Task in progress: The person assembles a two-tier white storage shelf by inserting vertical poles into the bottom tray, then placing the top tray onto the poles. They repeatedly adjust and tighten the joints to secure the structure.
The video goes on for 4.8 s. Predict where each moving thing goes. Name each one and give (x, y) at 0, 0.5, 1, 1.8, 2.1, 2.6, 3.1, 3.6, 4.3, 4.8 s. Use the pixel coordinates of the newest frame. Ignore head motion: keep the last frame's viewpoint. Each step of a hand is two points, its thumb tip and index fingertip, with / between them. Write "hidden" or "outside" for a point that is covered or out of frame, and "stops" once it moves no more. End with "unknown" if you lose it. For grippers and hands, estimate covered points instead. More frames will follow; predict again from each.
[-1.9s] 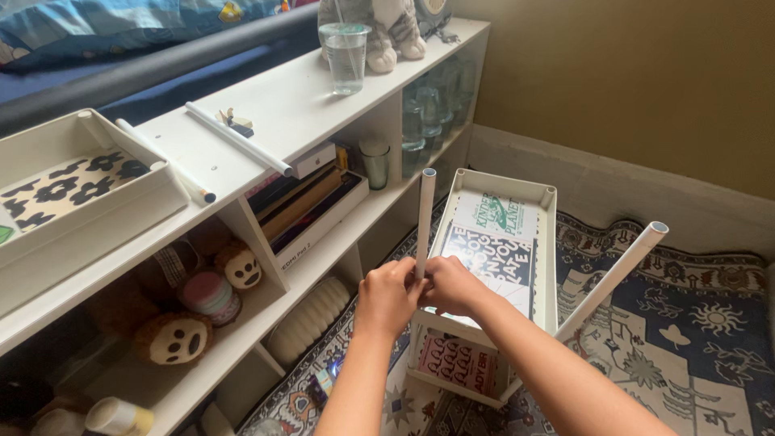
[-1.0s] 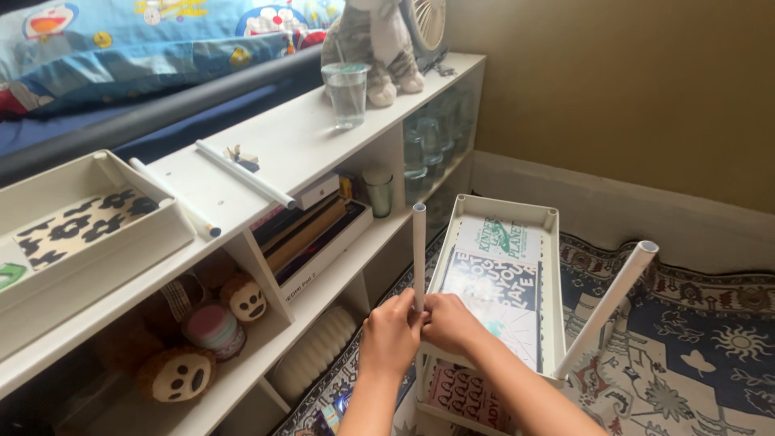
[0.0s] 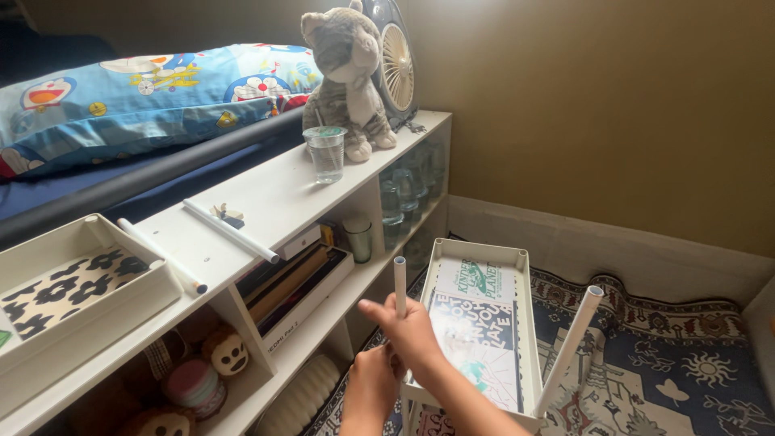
white tiered storage cart: (475, 327) (475, 326) (474, 336) (476, 338) (482, 336) (462, 328) (449, 337) (452, 333) (474, 324) (496, 327)
white pole: (401, 312) (399, 311) (403, 317) (419, 342) (432, 343) (557, 354) (591, 332) (595, 315) (603, 244) (595, 231)
left hand: (401, 359)/(399, 359) (409, 365)/(396, 365) (399, 354)/(396, 353) (408, 392)/(424, 367) (426, 387)/(435, 365) (513, 405)/(513, 395) (544, 385)/(540, 378) (399, 393)/(401, 355) (470, 397)/(466, 402) (456, 368)/(435, 328)
right hand: (367, 304)/(393, 324) (373, 323)/(387, 334) (385, 291)/(391, 320) (469, 432)/(449, 388) (485, 415)/(474, 415) (541, 384)/(545, 387) (582, 351)/(570, 340) (460, 396)/(458, 363) (520, 361)/(516, 360) (516, 380)/(537, 353)

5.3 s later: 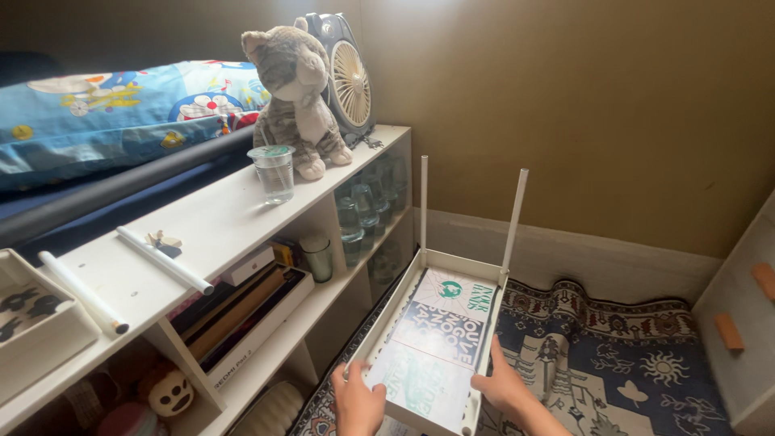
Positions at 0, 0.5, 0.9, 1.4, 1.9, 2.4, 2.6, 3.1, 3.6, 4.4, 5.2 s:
white tiered storage cart: (438, 337) (426, 337) (420, 339) (418, 350) stops
white pole: (515, 219) (480, 208) (461, 208) (454, 211) stops
white pole: (165, 259) (165, 259) (165, 259) (165, 259) (181, 255) (202, 251) (205, 203) (351, 253) (363, 327) (369, 330) (379, 335)
left hand: (379, 386)/(363, 365) (374, 402)/(351, 390) (366, 413)/(353, 365) (259, 299)/(250, 256) (162, 314)/(153, 288) (203, 282)/(187, 262) (204, 244)/(152, 243) (360, 340)/(355, 321) (367, 392)/(358, 376) (366, 393)/(361, 376) (374, 399)/(356, 391)
right hand: (476, 381)/(499, 335) (472, 355)/(485, 327) (478, 364)/(484, 334) (366, 254)/(371, 254) (205, 316)/(201, 289) (233, 285)/(239, 281) (255, 264)/(262, 259) (360, 373)/(370, 359) (365, 411)/(372, 399) (364, 412)/(372, 403) (371, 412)/(372, 405)

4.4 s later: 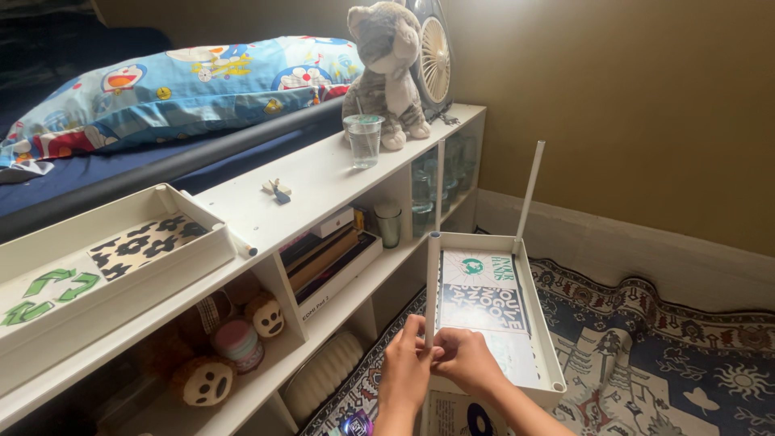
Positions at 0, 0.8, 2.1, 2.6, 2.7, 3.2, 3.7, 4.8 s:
white pole: (432, 297) (441, 303) (432, 300) (428, 306) (429, 306) (430, 310) (428, 304) (430, 316)
left hand: (434, 346)/(430, 331) (439, 353)/(424, 343) (441, 360)/(422, 353) (435, 364)/(418, 360) (438, 361)/(419, 355) (431, 364)/(417, 357) (426, 353)/(426, 343) (339, 283)/(350, 253)
right hand: (429, 363)/(436, 358) (434, 365)/(435, 359) (407, 287)/(423, 310) (413, 306)/(434, 316) (413, 298)/(427, 315) (411, 302)/(409, 314) (414, 308)/(434, 317) (496, 219)/(501, 228)

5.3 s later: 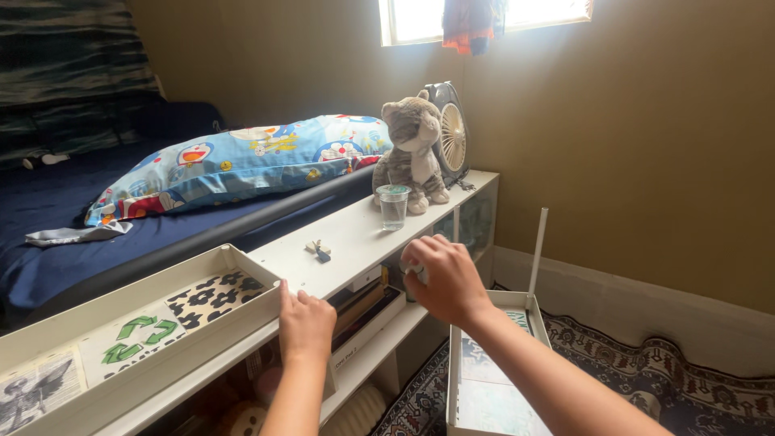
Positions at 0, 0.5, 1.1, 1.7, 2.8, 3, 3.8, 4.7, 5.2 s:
white pole: (269, 274) (300, 292) (343, 222) (551, 209) (583, 356) (583, 353) (585, 362) (578, 362) (605, 360)
left hand: (312, 317)/(309, 312) (325, 310)/(324, 313) (355, 299)/(349, 292) (549, 317)/(525, 283) (561, 415)/(551, 401) (563, 423)/(554, 402) (563, 433)/(561, 414) (552, 428)/(544, 390) (578, 302)/(591, 342)
right hand: (411, 273)/(410, 263) (321, 282)/(326, 281) (343, 252)/(347, 260) (540, 281)/(557, 276) (563, 408)/(560, 399) (565, 412)/(561, 400) (566, 419)/(565, 409) (559, 425)/(550, 392) (538, 371)/(544, 375)

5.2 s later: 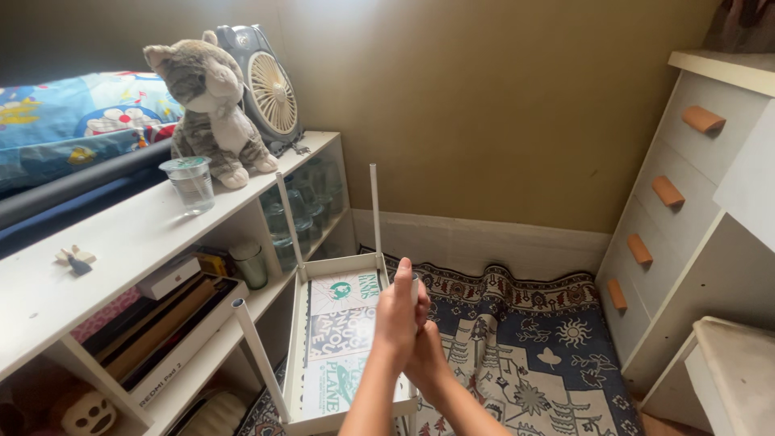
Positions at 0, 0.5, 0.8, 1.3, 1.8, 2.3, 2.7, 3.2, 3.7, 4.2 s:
white tiered storage cart: (345, 335) (345, 335) (345, 335) (346, 335) (336, 348) (331, 343) (333, 344) (324, 361) stops
white pole: (375, 208) (375, 208) (375, 208) (369, 209) (359, 217) (346, 213) (346, 217) (314, 229) stops
white pole: (263, 361) (263, 361) (263, 361) (262, 344) (261, 364) (262, 359) (270, 364) (205, 435) stops
white pole: (413, 329) (412, 324) (415, 322) (405, 336) (373, 380) (372, 356) (373, 361) outside stops
left hand: (405, 264)/(421, 302) (408, 266)/(424, 313) (411, 264)/(422, 309) (307, 352)/(297, 331) (285, 335)/(293, 366) (288, 347)/(296, 377) (296, 346)/(304, 370) outside outside outside
right hand: (383, 339)/(390, 341) (390, 343)/(395, 331) (389, 342)/(398, 335) (394, 338)/(418, 343) (395, 294)/(407, 322) (392, 293)/(426, 316) (394, 301)/(421, 320) (376, 138)/(382, 156) (107, 318)/(106, 283) (54, 336)/(41, 283)

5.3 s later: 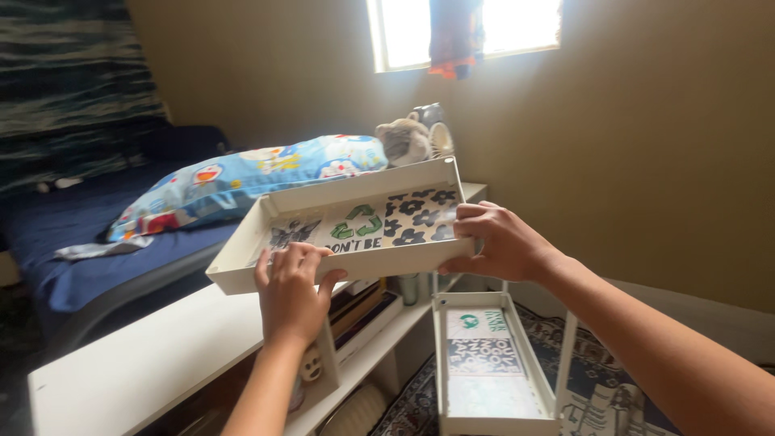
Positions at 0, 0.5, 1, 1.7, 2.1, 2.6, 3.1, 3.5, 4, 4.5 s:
white tiered storage cart: (487, 357) (489, 356) (532, 366) (543, 375) stops
white tray with recycling and flower prints: (345, 228) (475, 165) (538, 185) (548, 243) (537, 258) (538, 255) (536, 252) (532, 259) (542, 259) (535, 264)
white pole: (440, 351) (446, 345) (540, 377) (608, 378) stops
white pole: (564, 363) (567, 355) (640, 346) (659, 349) (659, 349) (659, 349) (624, 367) (612, 375) (604, 376) (604, 376)
left hand: (341, 269)/(325, 249) (448, 349)/(443, 331) (531, 364)/(526, 358) (503, 253)/(512, 278) (483, 262)/(488, 285) (470, 265)/(476, 282) (463, 264)/(465, 279) (457, 267)/(465, 288) (462, 262)/(471, 283) (455, 271)/(457, 281)
right hand: (443, 270)/(454, 245) (529, 218)/(564, 201) (552, 228)/(587, 215) (515, 294)/(534, 279) (604, 240)/(622, 234) (627, 272)/(585, 306) (614, 311)/(595, 331) (604, 301)/(576, 329) (629, 258)/(600, 272) (612, 272)/(592, 276)

